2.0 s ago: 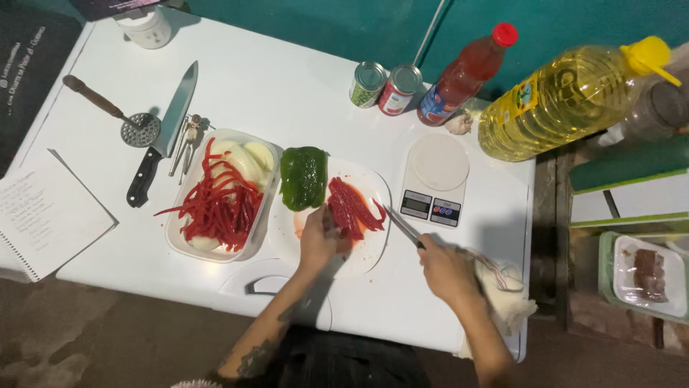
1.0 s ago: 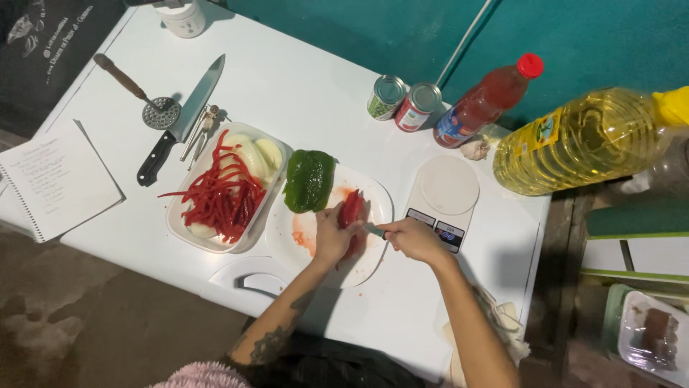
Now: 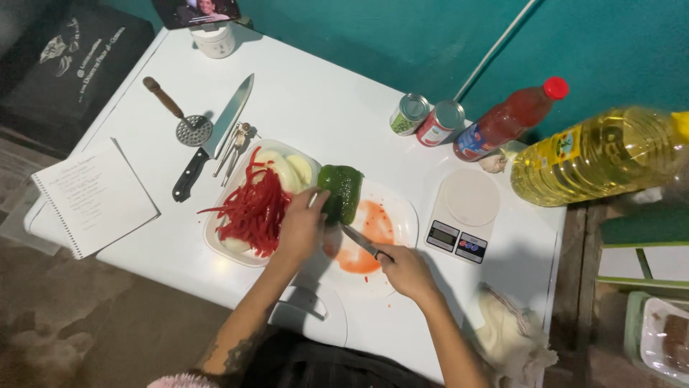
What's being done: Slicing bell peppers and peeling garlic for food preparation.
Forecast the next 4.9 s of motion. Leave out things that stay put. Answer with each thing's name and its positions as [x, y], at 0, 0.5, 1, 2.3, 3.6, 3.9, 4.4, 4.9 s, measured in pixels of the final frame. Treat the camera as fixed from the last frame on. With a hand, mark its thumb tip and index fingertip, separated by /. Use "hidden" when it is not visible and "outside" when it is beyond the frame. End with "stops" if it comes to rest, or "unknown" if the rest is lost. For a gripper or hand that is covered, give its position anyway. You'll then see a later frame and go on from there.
small black-handled knife: [366, 245] [394, 277] [398, 275] [401, 271] [400, 265] [401, 267] [382, 253] [382, 272]
green bell pepper piece: [339, 193] [356, 201] [375, 200] [396, 235] [401, 233] [405, 235] [408, 235] [399, 235]
left hand: [323, 219]/[326, 193] [334, 232]/[343, 201] [336, 188]/[341, 172] [367, 261]/[360, 237] [373, 254]/[370, 225] [358, 249]/[366, 226] [371, 257]/[372, 236] [370, 258]/[370, 233]
right hand: [381, 256]/[375, 245] [404, 294]/[404, 282] [407, 293]/[407, 281] [400, 286]/[404, 266] [402, 287]/[404, 267] [405, 293]/[407, 271] [387, 279]/[385, 253] [388, 314]/[387, 277]

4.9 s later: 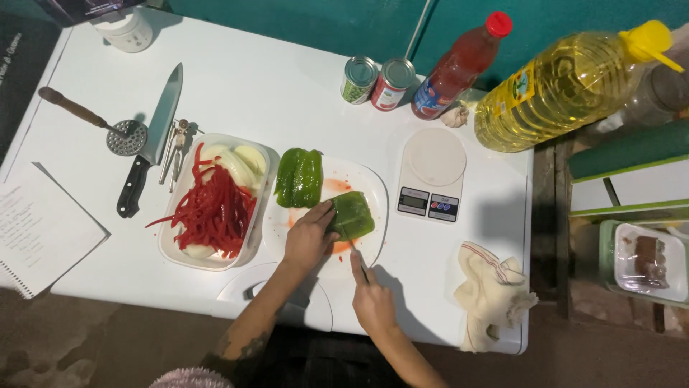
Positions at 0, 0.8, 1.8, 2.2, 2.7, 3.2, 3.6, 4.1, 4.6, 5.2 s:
small black-handled knife: [353, 248] [351, 232] [347, 222] [347, 216] [360, 243] [354, 233] [350, 218] [362, 260] [356, 228] [360, 258]
left hand: [337, 238]/[332, 211] [338, 237]/[320, 206] [336, 236]/[320, 209] [337, 238]/[323, 220] [329, 224]/[326, 208] [340, 238]/[337, 211] [344, 239]/[340, 209] [347, 238]/[341, 205] [342, 239]/[340, 208] [345, 236]/[339, 203]
right hand: [366, 289]/[358, 253] [368, 261]/[360, 234] [365, 251]/[354, 221] [367, 246]/[355, 217] [380, 277]/[371, 246] [360, 264]/[357, 236] [357, 250]/[353, 219] [378, 301]/[370, 271] [361, 258]/[356, 231] [372, 298]/[364, 261]

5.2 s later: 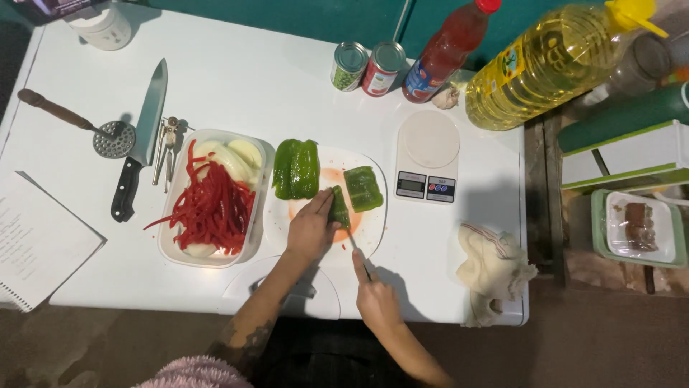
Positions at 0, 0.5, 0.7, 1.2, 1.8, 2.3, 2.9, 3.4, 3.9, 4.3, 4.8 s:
small black-handled knife: [355, 248] [347, 226] [338, 207] [353, 250] [338, 213] [349, 250] [332, 214] [345, 257] [334, 232] [339, 246] [331, 235]
left hand: [339, 226]/[330, 193] [333, 225]/[328, 195] [332, 226]/[328, 196] [334, 224]/[328, 193] [328, 221]/[325, 199] [329, 221]/[321, 195] [323, 226]/[322, 201] [324, 225]/[318, 201] [319, 232]/[319, 212] [319, 229]/[317, 209] [316, 231]/[314, 214]
right hand: [369, 286]/[359, 250] [359, 254]/[350, 223] [351, 242]/[344, 211] [369, 295]/[360, 258] [352, 245]/[342, 214] [367, 293]/[356, 254] [345, 247]/[337, 215] [366, 303]/[354, 264] [347, 264]/[336, 231] [353, 282]/[343, 246] [345, 269]/[335, 235]

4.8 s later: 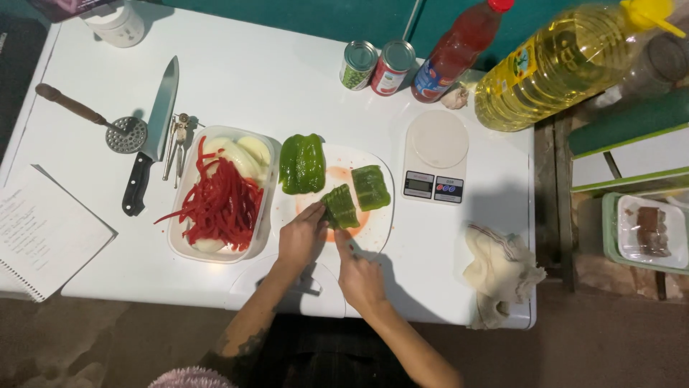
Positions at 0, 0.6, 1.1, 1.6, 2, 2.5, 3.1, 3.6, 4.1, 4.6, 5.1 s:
small black-handled knife: [338, 228] [346, 256] [331, 217] [344, 251] [327, 220] [342, 249] [326, 228] [357, 222] [356, 230] [406, 248] [375, 223]
green bell pepper piece: [340, 207] [339, 207] [341, 204] [338, 208] [339, 207] [339, 210] [336, 210] [333, 213] [327, 228] [308, 221] [308, 221]
green bell pepper piece: [370, 188] [370, 188] [370, 188] [370, 188] [370, 188] [370, 188] [370, 188] [370, 188] [370, 188] [380, 206] [353, 203]
left hand: [324, 224]/[322, 207] [323, 223]/[320, 207] [322, 222]/[322, 212] [319, 225]/[319, 214] [320, 226]/[319, 221] [317, 225]/[317, 222] [315, 227]/[316, 222] [317, 229]/[319, 211] [322, 210]/[329, 194] [373, 189]/[377, 186] [342, 206]/[334, 205]
right hand: [350, 264]/[343, 229] [364, 296]/[353, 260] [347, 253]/[335, 220] [361, 289]/[352, 255] [344, 258]/[332, 222] [361, 288]/[350, 253] [346, 264]/[332, 230] [367, 254]/[363, 225] [367, 261]/[363, 231] [408, 278]/[409, 251] [380, 251]/[380, 226]

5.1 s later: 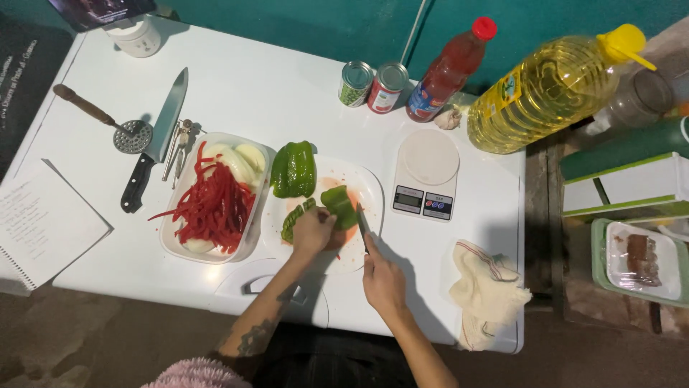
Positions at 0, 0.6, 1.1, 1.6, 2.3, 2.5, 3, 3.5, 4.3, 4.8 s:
small black-handled knife: [364, 230] [352, 216] [347, 211] [366, 244] [350, 216] [360, 238] [354, 217] [347, 213] [344, 212] [357, 238]
left hand: [333, 214]/[325, 213] [340, 225]/[336, 197] [342, 224]/[336, 194] [343, 228]/[336, 195] [340, 226]/[335, 192] [341, 226]/[334, 192] [342, 227]/[330, 191] [339, 226]/[331, 188] stops
right hand: [368, 258]/[369, 233] [358, 241]/[356, 218] [361, 241]/[351, 212] [378, 277]/[372, 248] [366, 248]/[356, 217] [373, 274]/[367, 242] [361, 245]/[357, 220] [363, 245]/[354, 214] [357, 239]/[348, 211] [371, 274]/[364, 242]

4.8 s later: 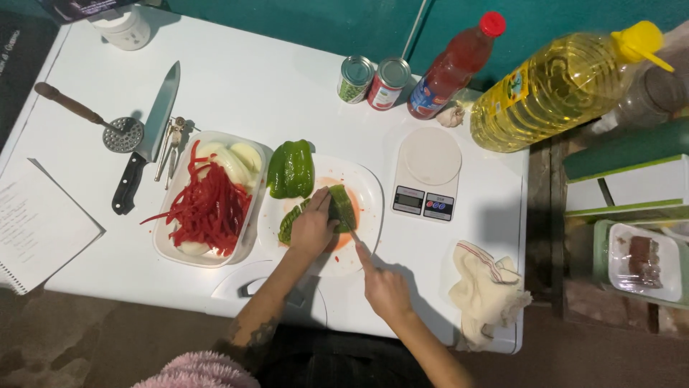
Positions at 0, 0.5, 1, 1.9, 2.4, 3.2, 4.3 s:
small black-handled knife: [356, 239] [346, 224] [344, 224] [335, 205] [361, 258] [340, 223] [340, 224]
left hand: [336, 225]/[328, 195] [333, 225]/[325, 198] [331, 224]/[326, 197] [328, 221]/[326, 203] [329, 222]/[325, 204] [323, 221]/[324, 204] [321, 218]/[323, 204]
right hand: [371, 275]/[364, 244] [356, 253]/[350, 227] [363, 256]/[351, 225] [353, 236]/[341, 207] [381, 295]/[369, 264] [356, 255]/[345, 223] [354, 257]/[344, 226]

